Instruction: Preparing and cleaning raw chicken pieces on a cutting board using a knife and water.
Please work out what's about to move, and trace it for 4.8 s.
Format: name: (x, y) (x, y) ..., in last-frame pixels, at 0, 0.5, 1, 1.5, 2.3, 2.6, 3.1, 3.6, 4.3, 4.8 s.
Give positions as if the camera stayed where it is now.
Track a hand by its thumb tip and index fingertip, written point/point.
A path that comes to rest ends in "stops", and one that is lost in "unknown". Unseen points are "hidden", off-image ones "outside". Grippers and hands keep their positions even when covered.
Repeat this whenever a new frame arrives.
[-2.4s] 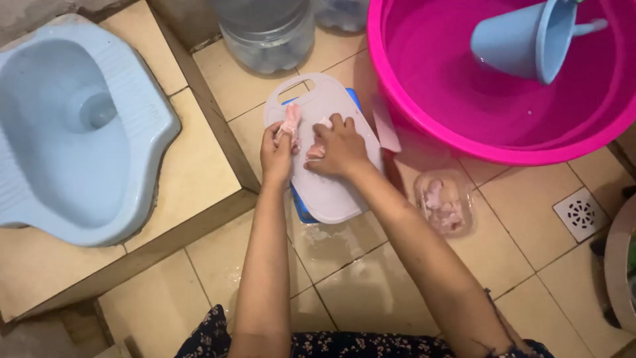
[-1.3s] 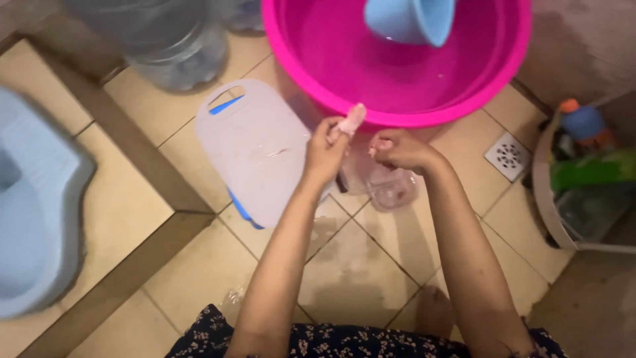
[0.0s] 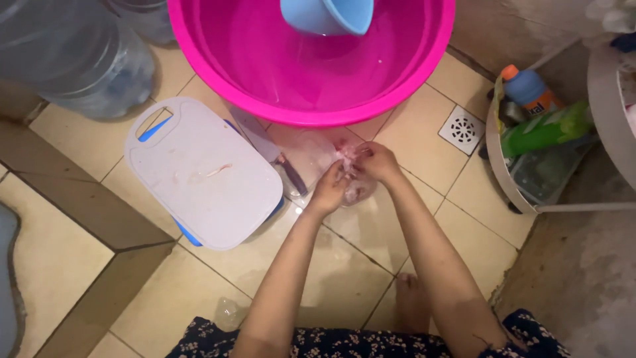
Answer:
large knife with brown handle: (268, 149) (268, 149) (268, 149) (268, 149) (280, 151) (299, 139) (349, 154) (370, 145) stops
clear plastic container lid: (352, 181) (333, 176) (380, 146) (404, 145) stops
left hand: (347, 178)/(342, 160) (319, 183)/(312, 168) (315, 183)/(305, 170) (306, 179)/(290, 164) (306, 173)/(290, 170) (312, 161)/(308, 157) (228, 165)/(230, 166) (339, 163)/(344, 157) (343, 176)/(342, 165) (343, 178)/(341, 168)
right hand: (355, 165)/(359, 150) (340, 156)/(341, 152) (405, 141)/(402, 141) (390, 153)/(413, 147) (305, 163)/(305, 158) (326, 155)/(327, 142) (380, 165)/(380, 149) (394, 152)/(397, 146) (392, 149)/(390, 142) (388, 148)/(384, 144)

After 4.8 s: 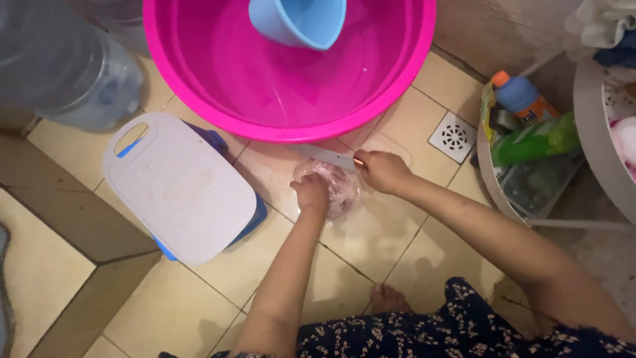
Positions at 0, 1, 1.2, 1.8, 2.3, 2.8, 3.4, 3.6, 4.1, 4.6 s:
large knife with brown handle: (340, 160) (265, 173) (215, 171) (161, 160) (177, 147) (177, 171) (158, 186) (162, 181) (164, 182) (151, 193)
raw chicken drumette: (323, 179) (214, 193) (178, 201) (167, 204) (157, 194) (174, 202) (168, 205) stops
left hand: (321, 193)/(319, 183) (200, 184)/(204, 178) (162, 187)/(171, 188) (146, 193)/(161, 185) (139, 198)/(133, 190) (159, 202)/(154, 188) (162, 198)/(147, 189) (163, 200)/(151, 191) stops
right hand: (360, 168)/(357, 163) (299, 200)/(295, 184) (253, 200)/(250, 184) (165, 222)/(175, 206) (178, 192)/(183, 193) (196, 205)/(206, 199) (188, 222)/(198, 214) (186, 223)/(195, 212) (188, 224)/(196, 214) (179, 228)/(189, 219)

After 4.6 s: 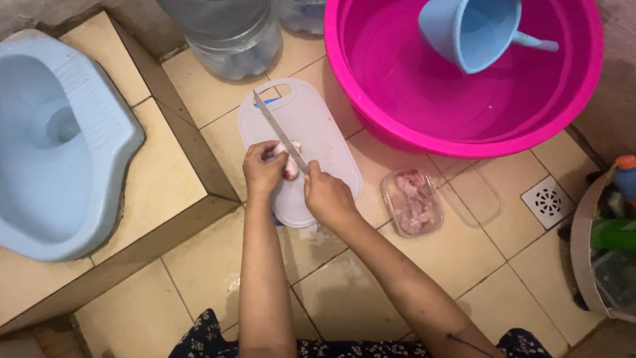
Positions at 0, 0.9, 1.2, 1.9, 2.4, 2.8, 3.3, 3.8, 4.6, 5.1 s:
large knife with brown handle: (287, 142) (284, 135) (286, 139) (284, 138) (322, 192) (334, 184) (293, 148) (289, 132) (292, 135) (318, 117)
raw chicken drumette: (289, 159) (285, 159) (285, 158) (287, 159) (286, 156) (286, 156) (281, 152) (289, 158) (251, 119) (297, 153)
left hand: (284, 153)/(277, 144) (287, 155)/(278, 145) (286, 153)/(277, 144) (287, 154)/(278, 145) (283, 151)/(273, 145) (284, 153)/(275, 143) (291, 165)/(273, 140) (301, 170)/(284, 146) (266, 138)/(245, 88) (289, 156)/(291, 150)
right hand: (306, 179)/(313, 174) (302, 174)/(309, 170) (303, 178)/(311, 174) (300, 172)/(306, 168) (350, 232)/(352, 224) (355, 223)/(361, 215) (309, 183)/(319, 179) (303, 166)/(311, 164) (305, 167)/(314, 163) (315, 162)/(329, 152)

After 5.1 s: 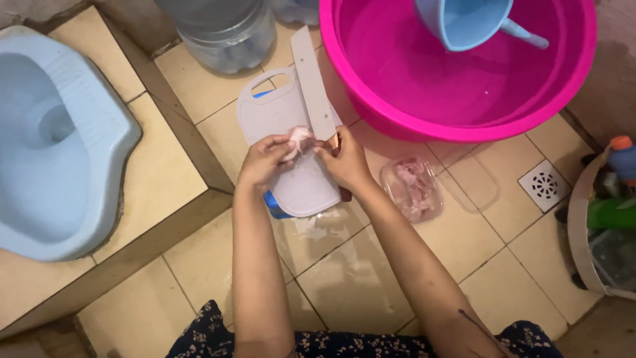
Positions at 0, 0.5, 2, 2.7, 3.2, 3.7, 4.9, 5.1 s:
large knife with brown handle: (318, 104) (325, 92) (312, 106) (329, 118) stops
raw chicken drumette: (298, 141) (293, 141) (282, 151) (354, 143) (407, 172) (411, 171) hidden hidden
small chicken trimming: hidden hidden (299, 144) (389, 162) (428, 176) hidden hidden hidden
raw chicken piece with loose skin: hidden hidden hidden hidden hidden (404, 189) (393, 136) (346, 129)
left hand: (290, 145)/(292, 138) (298, 152)/(290, 135) (267, 131)/(275, 136) (344, 119)/(345, 115) (393, 174)/(395, 162) (396, 194)/(402, 181) (384, 139)/(367, 127) (339, 127)/(327, 117)
right hand: (317, 150)/(330, 139) (314, 145)/(330, 128) (305, 146)/(306, 126) (388, 156)/(386, 153) (424, 181)/(422, 177) (406, 206)/(412, 193) (404, 155)/(408, 135) (358, 148)/(359, 126)

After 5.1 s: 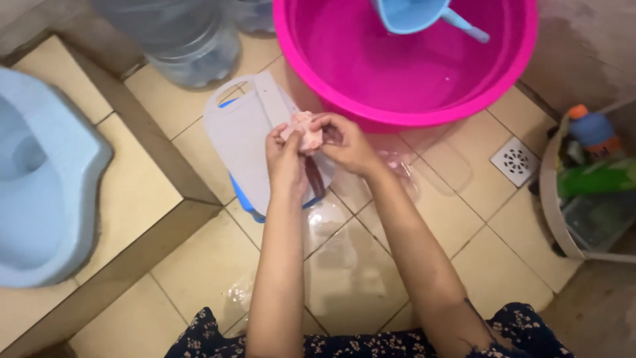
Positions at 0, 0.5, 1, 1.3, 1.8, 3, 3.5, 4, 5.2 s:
large knife with brown handle: (277, 109) (285, 128) (289, 122) (268, 135) (261, 136) (270, 114) (262, 123) (253, 122) (213, 145)
raw chicken piece with loose skin: (304, 132) (264, 154) (269, 156) (269, 160) (268, 165) (258, 153) (258, 143) (267, 151) (259, 156)
left hand: (297, 131)/(286, 122) (262, 142)/(253, 129) (262, 156)/(245, 136) (262, 164)/(255, 145) (264, 161)/(261, 153) (230, 154)/(233, 162) (262, 150)/(250, 145) (265, 150)/(257, 147) (258, 155)/(249, 146)
right hand: (316, 149)/(315, 128) (302, 169)/(313, 149) (305, 159)/(311, 151) (290, 165)/(297, 160) (280, 172)/(292, 167) (287, 150)/(297, 146) (287, 157)/(293, 157) (286, 161)/(294, 155) (271, 169)/(274, 141)

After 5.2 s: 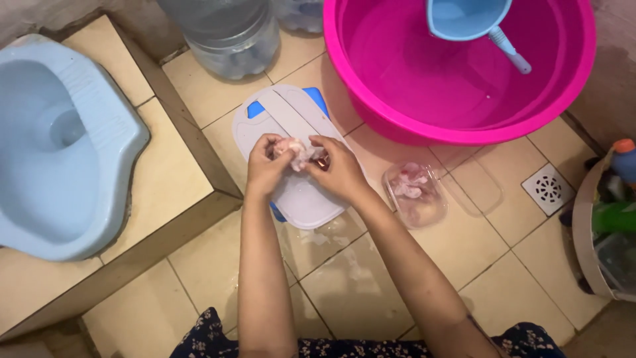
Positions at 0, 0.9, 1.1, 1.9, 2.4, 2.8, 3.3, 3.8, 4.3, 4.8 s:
large knife with brown handle: (300, 127) (300, 127) (300, 127) (300, 127) (300, 127) (297, 125) (274, 134) (268, 137) (257, 124) (254, 134)
raw chicken piece with loose skin: (295, 152) (313, 130) (317, 132) (308, 143) (294, 153) (285, 156) stops
left hand: (293, 150)/(285, 141) (306, 130)/(302, 111) (311, 132)/(308, 118) (300, 131)/(302, 129) (283, 136)/(285, 139) (278, 145)/(264, 133) (286, 161)/(272, 141) (289, 161)/(279, 143) (289, 159)/(279, 141) (291, 161)/(281, 146)
right hand: (306, 166)/(312, 138) (328, 132)/(323, 124) (319, 144)/(318, 134) (311, 141)/(308, 141) (310, 150)/(313, 144) (327, 166)/(329, 151) (305, 177)/(313, 172) (305, 185)/(307, 173) (304, 180)/(309, 170) (303, 178)/(308, 168)

